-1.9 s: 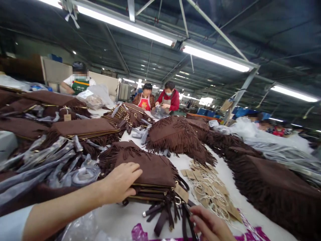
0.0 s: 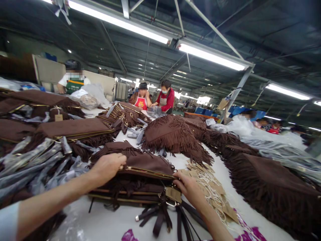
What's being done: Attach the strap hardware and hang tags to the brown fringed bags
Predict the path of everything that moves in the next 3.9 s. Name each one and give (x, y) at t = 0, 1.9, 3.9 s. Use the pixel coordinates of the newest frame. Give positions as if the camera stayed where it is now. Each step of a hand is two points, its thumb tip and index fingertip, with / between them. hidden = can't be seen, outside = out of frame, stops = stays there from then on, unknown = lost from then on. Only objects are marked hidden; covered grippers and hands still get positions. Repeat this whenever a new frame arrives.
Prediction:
brown fringed bag: (140, 164) (123, 169) (123, 169)
coiled strap in plastic wrap: (72, 182) (72, 182) (108, 133)
left hand: (121, 162)/(120, 167) outside (112, 134)/(111, 131)

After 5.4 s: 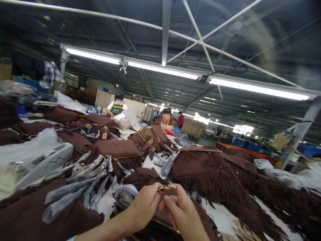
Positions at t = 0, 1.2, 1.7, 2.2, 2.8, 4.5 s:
brown fringed bag: (168, 204) (168, 204) (168, 204) (185, 214) (183, 208) (170, 199)
coiled strap in plastic wrap: (126, 196) (129, 199) (164, 214) hidden hidden (191, 233)
left hand: (161, 191)/(163, 201) (167, 192)/(166, 199) (217, 167)/(213, 173) (168, 212)/(168, 213) (168, 184)/(166, 191) (186, 232)/(191, 229)
right hand: (163, 195)/(164, 192) (165, 196)/(166, 191) (200, 184)/(195, 185) outside outside (206, 228)/(203, 233)

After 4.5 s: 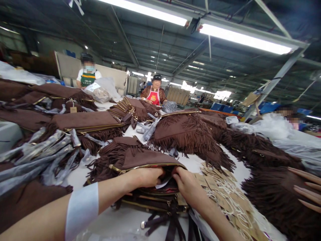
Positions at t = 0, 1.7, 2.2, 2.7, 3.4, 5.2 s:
brown fringed bag: (145, 161) (146, 162) (144, 164) (145, 164) (140, 160) (139, 162)
right hand: (176, 176)/(173, 180) (184, 184)/(179, 184) (184, 185)/(181, 182) (179, 182)/(175, 184) (191, 160)/(182, 156) (180, 180)/(177, 179)

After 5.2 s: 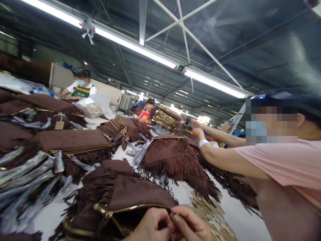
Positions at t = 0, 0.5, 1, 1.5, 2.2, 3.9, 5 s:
brown fringed bag: (133, 194) (134, 195) (134, 194) (134, 195) (133, 195) (140, 211) (137, 191)
left hand: (179, 233)/(169, 235) (175, 230)/(174, 225) (171, 227)/(174, 233) (169, 232)/(171, 238) (170, 234)/(171, 240) (118, 213)/(119, 219) (95, 190)/(86, 198)
right hand: (175, 216)/(171, 215) (189, 222)/(189, 227) (179, 227)/(176, 232) (178, 230)/(176, 237) (178, 233)/(174, 240) (143, 221)/(141, 218) (187, 227)/(188, 236)

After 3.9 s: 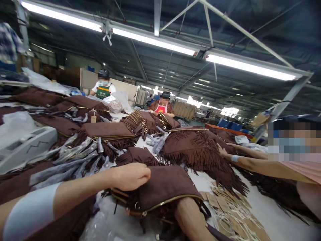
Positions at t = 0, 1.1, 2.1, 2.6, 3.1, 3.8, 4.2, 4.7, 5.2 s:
brown fringed bag: (163, 186) (159, 171) (151, 165) (151, 164) (157, 174) (150, 172) (148, 171) (150, 172) (150, 172)
kraft paper hang tag: hidden hidden hidden hidden hidden (239, 208) (228, 191) (245, 180) (250, 225)
left hand: (147, 182)/(148, 187) (128, 166)/(122, 171) (189, 173)/(189, 176) (190, 181)/(197, 179) (181, 207)/(194, 210) (196, 201)/(190, 209) (194, 203)/(190, 209) (234, 213)/(236, 205) (237, 234)/(234, 234)
right hand: (166, 194)/(164, 192) (207, 205)/(207, 213) (197, 197)/(193, 189) (209, 194)/(204, 192) (210, 217)/(205, 212) (236, 205)/(231, 206) (229, 195)/(228, 200) (246, 186)/(248, 187) (262, 237)/(257, 222)

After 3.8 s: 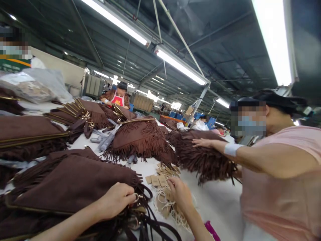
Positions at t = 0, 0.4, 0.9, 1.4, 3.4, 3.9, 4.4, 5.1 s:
kraft paper hang tag: (171, 182) (166, 171) (172, 161) (170, 199) hidden hidden hidden hidden
left hand: (135, 195)/(128, 206) (133, 198)/(128, 206) (162, 193)/(166, 184) (161, 213)/(159, 215) (136, 194)/(139, 197) (133, 200)/(141, 200) (134, 204)/(136, 202) (133, 202)/(134, 196)
right hand: (169, 181)/(166, 183) (166, 174)/(166, 178) (171, 166)/(174, 165) (177, 204)/(178, 191) unknown

